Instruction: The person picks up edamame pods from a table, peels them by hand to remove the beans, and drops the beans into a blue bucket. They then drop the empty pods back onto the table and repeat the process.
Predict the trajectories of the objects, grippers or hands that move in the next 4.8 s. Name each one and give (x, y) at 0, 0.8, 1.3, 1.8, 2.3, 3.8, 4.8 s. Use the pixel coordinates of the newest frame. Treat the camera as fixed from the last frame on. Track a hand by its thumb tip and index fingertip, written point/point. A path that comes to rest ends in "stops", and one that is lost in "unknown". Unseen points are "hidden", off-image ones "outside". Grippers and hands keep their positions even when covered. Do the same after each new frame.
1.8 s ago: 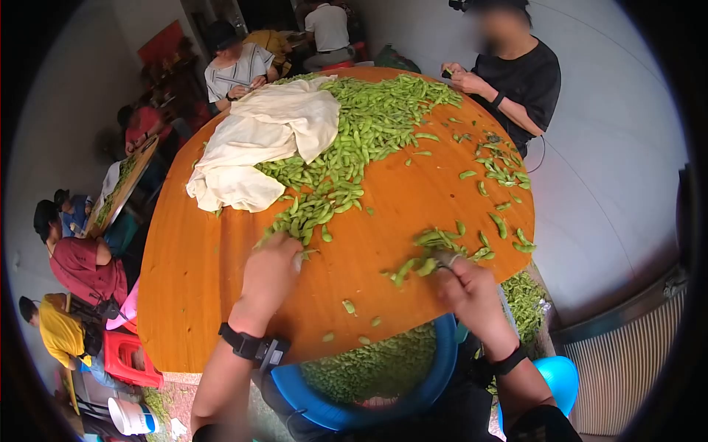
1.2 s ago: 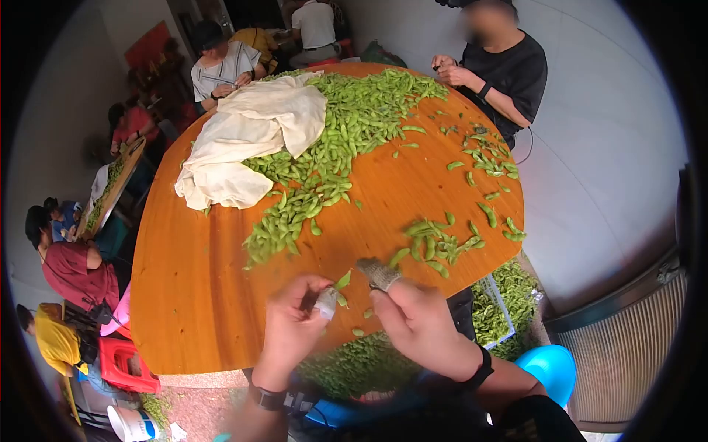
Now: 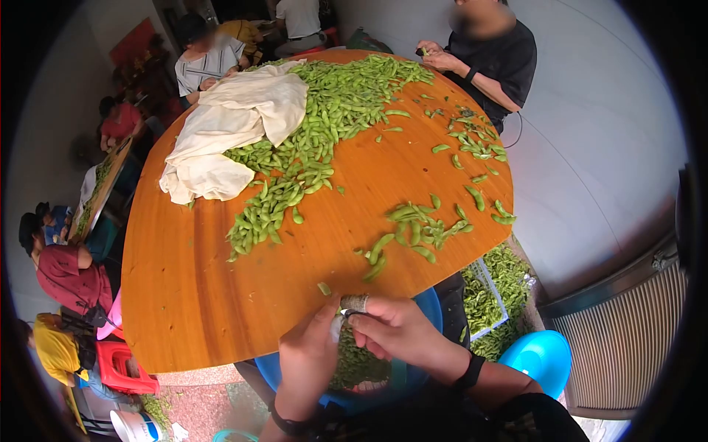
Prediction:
green edamame pod: (338, 313) (338, 313) (402, 215) hidden hidden hidden hidden
long green edamame pod: (381, 245) (381, 245) (381, 245) (378, 258) hidden (395, 253) (398, 256)
left hand: (331, 320)/(332, 298) (334, 322)/(331, 305) (313, 310)/(322, 293) (362, 267)/(369, 252) (298, 292)/(296, 284) (315, 277)/(321, 267) (327, 353)/(325, 343)
right hand: (353, 320)/(345, 325) (350, 325)/(339, 323) (413, 246)/(413, 232) (397, 262)/(397, 255) (419, 241)/(418, 235) (416, 249)/(423, 245) (353, 290)/(362, 279)

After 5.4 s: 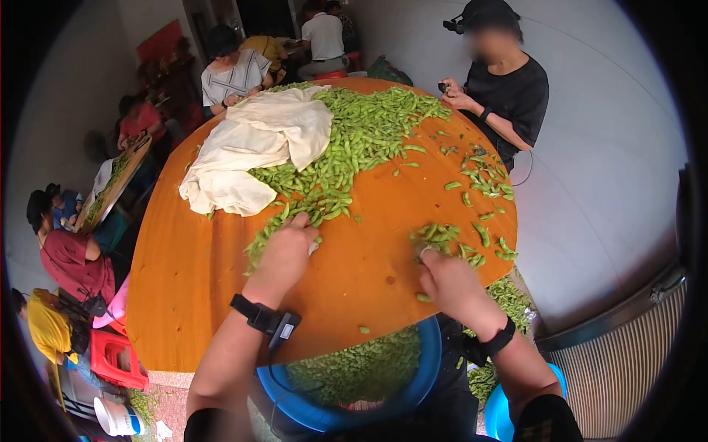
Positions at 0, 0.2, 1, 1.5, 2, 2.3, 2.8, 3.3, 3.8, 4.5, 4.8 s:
small knife with teal handle: hidden (427, 325) (400, 349) (398, 349) (405, 345) (403, 355) hidden hidden hidden hidden hidden
green edamame pod: (314, 238) (343, 263) (357, 299) (354, 296) (350, 297) (357, 303) (408, 265) hidden hidden hidden hidden
green edamame pod: hidden hidden hidden hidden hidden hidden hidden (301, 253) (354, 302) (347, 312) (359, 309)
left hand: (307, 244)/(313, 235) (336, 274)/(341, 262) (347, 309)/(355, 287) (351, 305)/(356, 287) (337, 304)/(346, 288) (354, 312)/(352, 298) (317, 321)/(329, 309) (291, 264)/(302, 254) (341, 304)/(343, 293) (340, 327)/(349, 292) (352, 325)/(360, 285)
right hand: (427, 272)/(423, 258) (400, 286)/(386, 273) (370, 309)/(359, 306) (364, 304)/(351, 300) (368, 302)/(359, 301) (366, 312)/(357, 312) (422, 277)/(415, 263) (428, 275)/(418, 266) (370, 312)/(368, 306) (366, 320)/(360, 324) (372, 320)/(366, 322)

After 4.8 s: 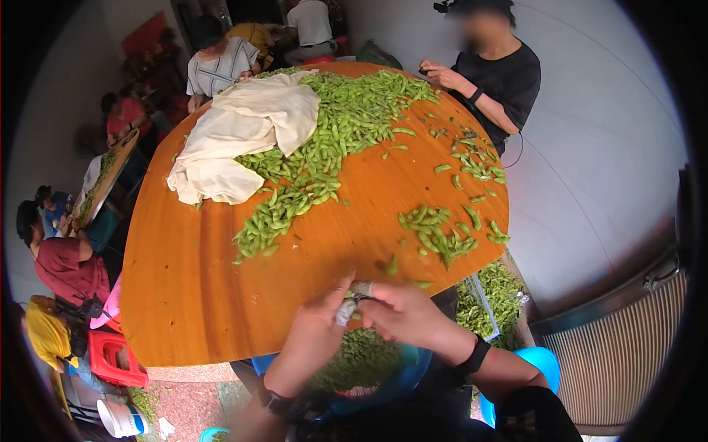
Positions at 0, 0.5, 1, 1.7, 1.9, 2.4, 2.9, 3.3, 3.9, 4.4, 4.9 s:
small knife with teal handle: hidden hidden (400, 329) (392, 339) (395, 338) (386, 347) (399, 342) (445, 294) (399, 326) (401, 335) (397, 333)
green edamame pod: (350, 295) (416, 238) hidden hidden hidden hidden hidden hidden hidden hidden hidden
green edamame pod: hidden hidden (349, 271) (344, 288) (343, 288) (336, 289) (352, 287) (424, 237) hidden hidden hidden
green edamame pod: hidden hidden hidden hidden hidden hidden hidden hidden (341, 267) (348, 287) (338, 288)
left hand: (343, 312)/(350, 270) (304, 210)/(301, 203) (347, 285)/(349, 264) (343, 298)/(347, 283) (335, 292)/(344, 278) (328, 291)/(337, 282) (341, 292)/(351, 283) (267, 234)/(276, 218) (340, 283)/(346, 257) (341, 298)/(351, 277) (336, 298)/(342, 277)
right hand: (362, 306)/(357, 308) (436, 258)/(430, 244) (365, 286)/(358, 295) (357, 296)/(347, 295) (358, 294)/(348, 295) (353, 300)/(344, 297) (370, 297)/(360, 289) (434, 247)/(424, 238) (364, 283)/(352, 287) (364, 293)/(356, 298) (357, 291)/(344, 294)

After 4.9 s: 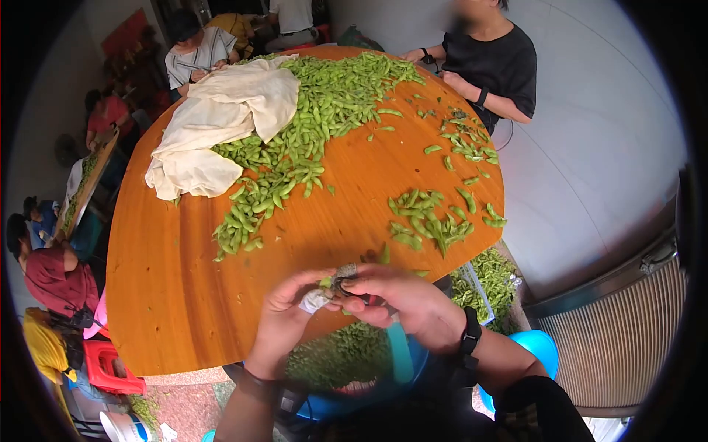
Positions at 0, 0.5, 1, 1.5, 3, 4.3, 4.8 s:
small knife with teal handle: (394, 329) (393, 336) (379, 324) (367, 328) (390, 334) (396, 345) (395, 355)
green edamame pod: (326, 283) (332, 279) (322, 271) (310, 269) (338, 273) (354, 277) (353, 289)
left hand: (325, 293)/(330, 271) (328, 291)/(336, 257) (318, 286)/(327, 254) (303, 279)/(314, 253) (330, 290)/(327, 281) (342, 293)/(339, 293) (335, 304)/(339, 295)
right hand: (347, 285)/(334, 289) (348, 290)/(345, 305) (336, 275)/(329, 278) (320, 279)/(310, 280) (360, 280)/(345, 275) (361, 295)/(351, 289) (361, 307)/(352, 298)

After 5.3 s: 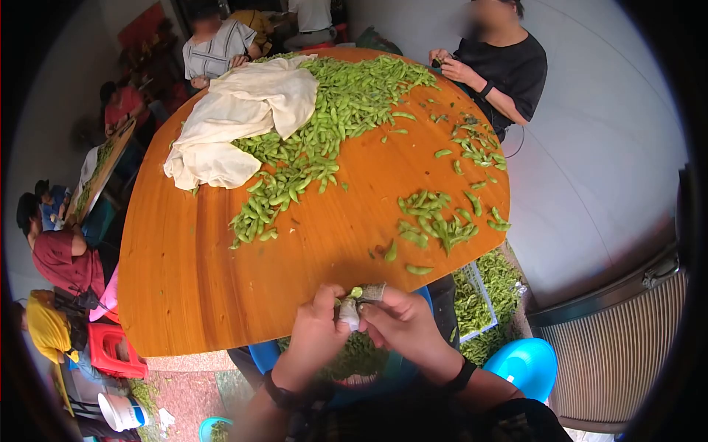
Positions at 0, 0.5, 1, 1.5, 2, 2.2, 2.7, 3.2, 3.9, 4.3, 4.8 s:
small knife with teal handle: hidden hidden hidden (381, 298) (377, 306) (387, 298) (376, 321) (380, 328) (385, 339) (385, 348) (378, 346)
green edamame pod: (355, 293) (351, 297) (355, 299) (357, 303) (359, 308) (360, 309) (355, 307) hidden hidden hidden hidden
green edamame pod: hidden hidden hidden hidden hidden hidden hidden hidden (326, 279) (331, 294) (328, 291)
left hand: (348, 308)/(340, 296) (347, 308)/(342, 298) (334, 313)/(345, 301) (362, 319)/(366, 277) (354, 318)/(353, 273) (355, 322)/(354, 286) (348, 331)/(352, 314) (291, 293)/(291, 280) (328, 299)/(324, 270) (332, 309)/(331, 285) (324, 306)/(327, 287)
right hand: (363, 310)/(355, 304) (358, 312)/(352, 303) (366, 315)/(358, 312) (365, 310)/(365, 298) (359, 312)/(375, 304) (367, 305)/(379, 302) (361, 330)/(371, 325) (391, 269)/(387, 254) (346, 300)/(335, 299) (346, 311)/(339, 312) (345, 307)/(335, 299)

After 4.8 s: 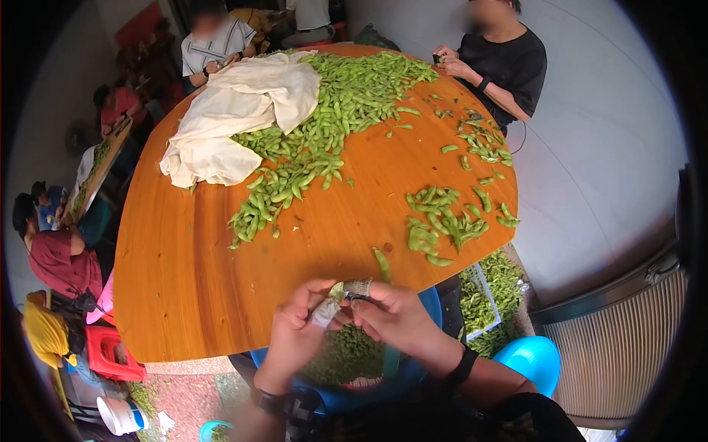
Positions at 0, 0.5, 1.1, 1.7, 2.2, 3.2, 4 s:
small knife with teal handle: (391, 349) (377, 332) (360, 310) hidden hidden (402, 334) (393, 357)
green edamame pod: (336, 292) (335, 302) (340, 299) (351, 307) hidden hidden hidden
green edamame pod: hidden hidden hidden hidden hidden (322, 269) (346, 290)
left hand: (332, 308)/(336, 288) (329, 312)/(331, 293) (326, 321)/(335, 292) (326, 325)/(328, 305) (369, 309)/(376, 282) (314, 286)/(319, 266) (342, 303)/(345, 282)
right hand: (355, 308)/(343, 300) (353, 322)/(359, 321) (357, 317)/(346, 313) (367, 320)/(359, 303) (397, 272)/(398, 264) (359, 291)/(352, 291) (358, 305)/(350, 302)

